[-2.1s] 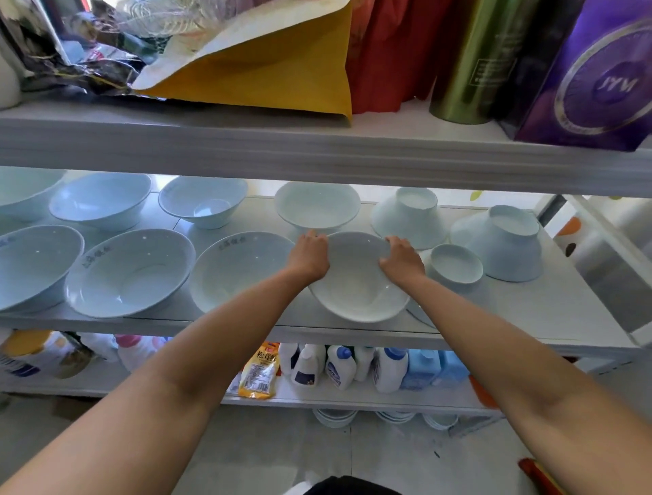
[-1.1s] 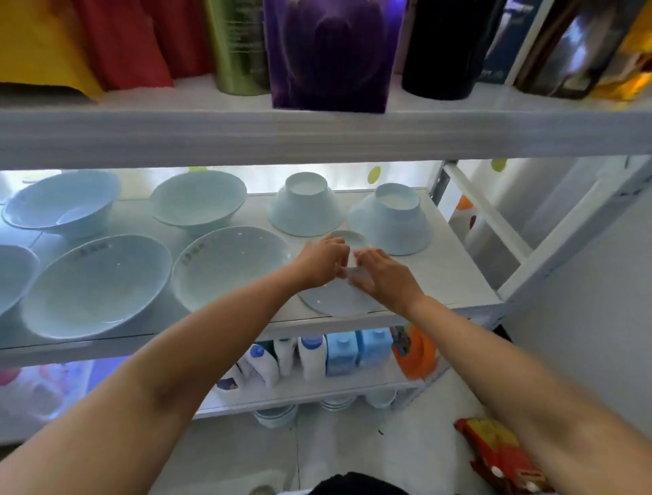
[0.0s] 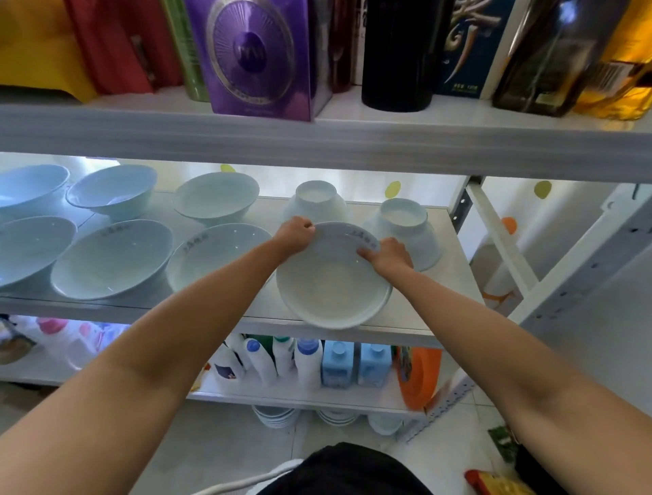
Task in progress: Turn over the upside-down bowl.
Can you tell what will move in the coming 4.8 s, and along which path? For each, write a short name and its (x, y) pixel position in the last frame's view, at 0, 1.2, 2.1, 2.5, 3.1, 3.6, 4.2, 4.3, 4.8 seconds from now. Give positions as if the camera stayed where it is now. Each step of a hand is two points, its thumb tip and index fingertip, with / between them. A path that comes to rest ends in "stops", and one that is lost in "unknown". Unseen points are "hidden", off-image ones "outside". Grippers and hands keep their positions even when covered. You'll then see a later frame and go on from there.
pale blue ceramic bowl: (404, 233) (405, 241) (407, 214) (403, 212) (414, 210) stops
left hand: (309, 229)/(315, 239) (367, 236)/(363, 230) (374, 209)/(381, 206) (383, 225)/(386, 227) (305, 214)/(309, 202) (301, 207)/(304, 208) (303, 194)/(293, 194) (293, 189)/(295, 201) (280, 184)/(288, 205)
right hand: (358, 246)/(372, 252) (408, 238)/(411, 233) (427, 195)/(400, 214) (409, 224)/(409, 222) (366, 204)/(387, 177) (327, 212)/(340, 201) (317, 192)/(327, 186) (316, 193)/(320, 186) (315, 213)/(304, 208)

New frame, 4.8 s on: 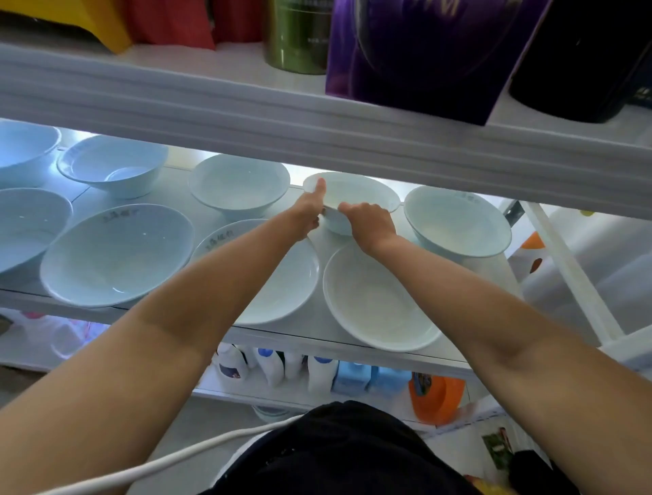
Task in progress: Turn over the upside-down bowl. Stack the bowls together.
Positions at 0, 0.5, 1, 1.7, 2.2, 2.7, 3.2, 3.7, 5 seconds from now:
left hand: (324, 179)/(326, 202) (322, 219)/(309, 193) (265, 254)/(251, 213) outside outside outside outside outside outside
right hand: (361, 217)/(347, 209) (335, 226)/(339, 217) (300, 273)/(312, 246) outside outside outside outside outside outside

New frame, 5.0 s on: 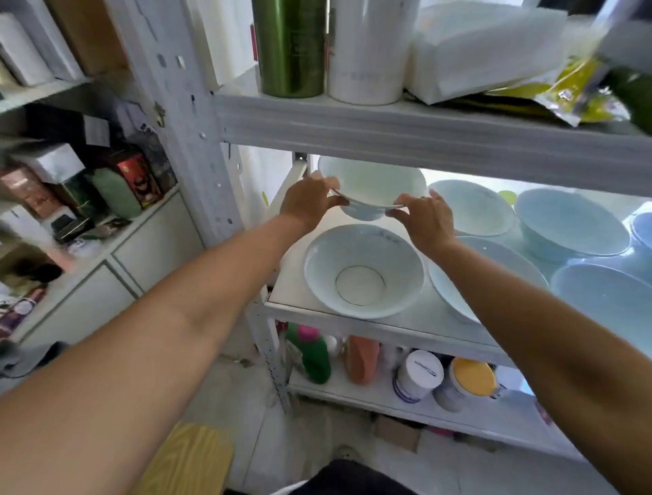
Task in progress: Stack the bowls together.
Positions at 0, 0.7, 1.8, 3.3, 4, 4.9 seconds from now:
pale blue ceramic bowl: (371, 186) (361, 263) (371, 284) stops
pale blue ceramic bowl: (471, 208) (471, 208) (471, 208) (474, 199) (492, 247) (490, 274)
pale blue ceramic bowl: (489, 276) (489, 276) (489, 276) (489, 276) (489, 276) (486, 317)
left hand: (347, 199)/(333, 191) (328, 288)/(319, 267) (436, 229)/(421, 230) (457, 203)/(450, 198) (450, 296)/(443, 281) (464, 293)/(433, 305)
right hand: (391, 206)/(397, 207) (383, 302)/(396, 298) (495, 240)/(500, 234) (538, 221)/(532, 226) (564, 280)/(557, 288) (547, 290)/(541, 309)

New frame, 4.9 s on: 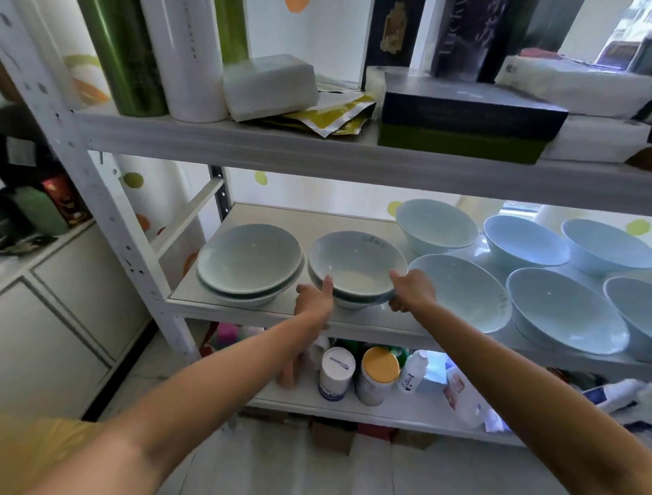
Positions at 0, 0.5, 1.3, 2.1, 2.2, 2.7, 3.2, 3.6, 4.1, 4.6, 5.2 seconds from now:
pale blue ceramic bowl: (357, 263) (357, 250) (268, 207) (245, 239) stops
pale blue ceramic bowl: (357, 300) (362, 288) (270, 246) (244, 281) stops
pale blue ceramic bowl: (436, 226) (436, 226) (436, 226) (436, 226) (436, 226) (436, 226) (442, 226) (450, 230) (460, 218) (477, 247) (464, 282)
left hand: (328, 277)/(311, 291) (341, 283)/(331, 268) (237, 236)/(233, 231) (264, 229)/(249, 201) (293, 232)/(282, 202) (428, 249)/(416, 233) (430, 243)/(431, 249) (433, 241)/(436, 235) (439, 231)/(446, 222) (440, 291)/(456, 275) (422, 306)/(428, 282)
right hand: (393, 272)/(394, 289) (385, 283)/(395, 267) (289, 232)/(309, 226) (314, 248)/(329, 231) (338, 252)/(354, 234) (474, 252)/(482, 244) (470, 230)/(463, 237) (465, 258)/(456, 252) (491, 229)/(485, 233) (502, 289)/(500, 293) (508, 322)/(499, 306)

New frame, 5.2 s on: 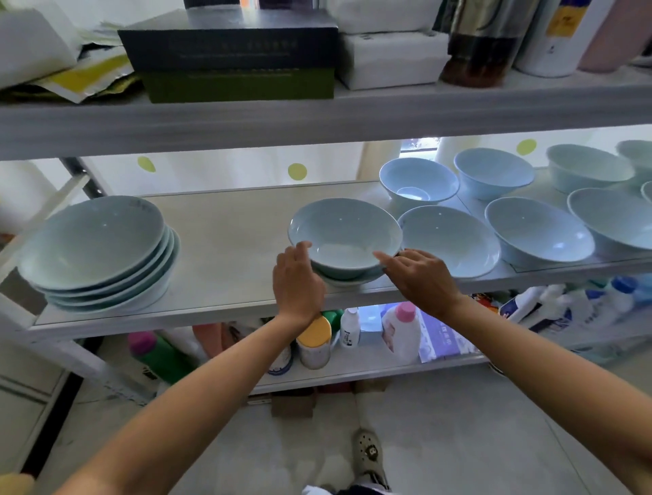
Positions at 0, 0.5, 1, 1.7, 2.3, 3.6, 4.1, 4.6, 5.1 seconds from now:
pale blue ceramic bowl: (344, 236) (352, 252) stops
pale blue ceramic bowl: (418, 182) (418, 182) (418, 184) (419, 179) (444, 192) (445, 236) (457, 196) (370, 192) (345, 218)
pale blue ceramic bowl: (450, 241) (450, 241) (450, 241) (450, 241) (450, 241) (456, 277) (467, 241) (384, 233) (356, 257)
left hand: (302, 270)/(307, 244) (344, 215)/(347, 177) (403, 205)/(406, 189) (411, 185)/(406, 186) (440, 223)/(432, 216) (439, 265)/(427, 256) (446, 225)/(432, 216) (361, 221)/(349, 217) (329, 244)/(314, 249)
right hand: (387, 267)/(378, 253) (457, 221)/(443, 196) (457, 201)/(442, 187) (443, 185)/(444, 188) (480, 218)/(478, 220) (483, 264)/(474, 256) (496, 222)/(487, 211) (414, 215)/(405, 214) (384, 239)/(387, 242)

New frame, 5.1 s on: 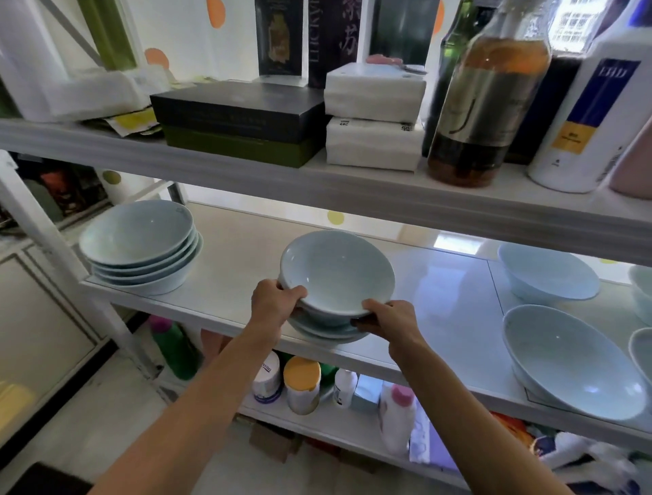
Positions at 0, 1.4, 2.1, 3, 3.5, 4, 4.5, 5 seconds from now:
pale blue ceramic bowl: (337, 272) (324, 274) stops
pale blue ceramic bowl: (548, 274) (548, 274) (546, 285) (576, 274) (589, 324) (583, 356) (600, 360) (600, 360)
left hand: (304, 292)/(294, 292) (540, 277)/(521, 264) (531, 279)/(505, 284) (545, 262)/(532, 266) (553, 322)/(538, 321) (550, 349)/(547, 370) (581, 322)/(553, 298) outside
right hand: (361, 305)/(364, 310) (609, 281)/(600, 287) (583, 288)/(566, 301) (627, 277)/(613, 282) (648, 345)/(623, 347) (651, 372)/(621, 363) outside outside

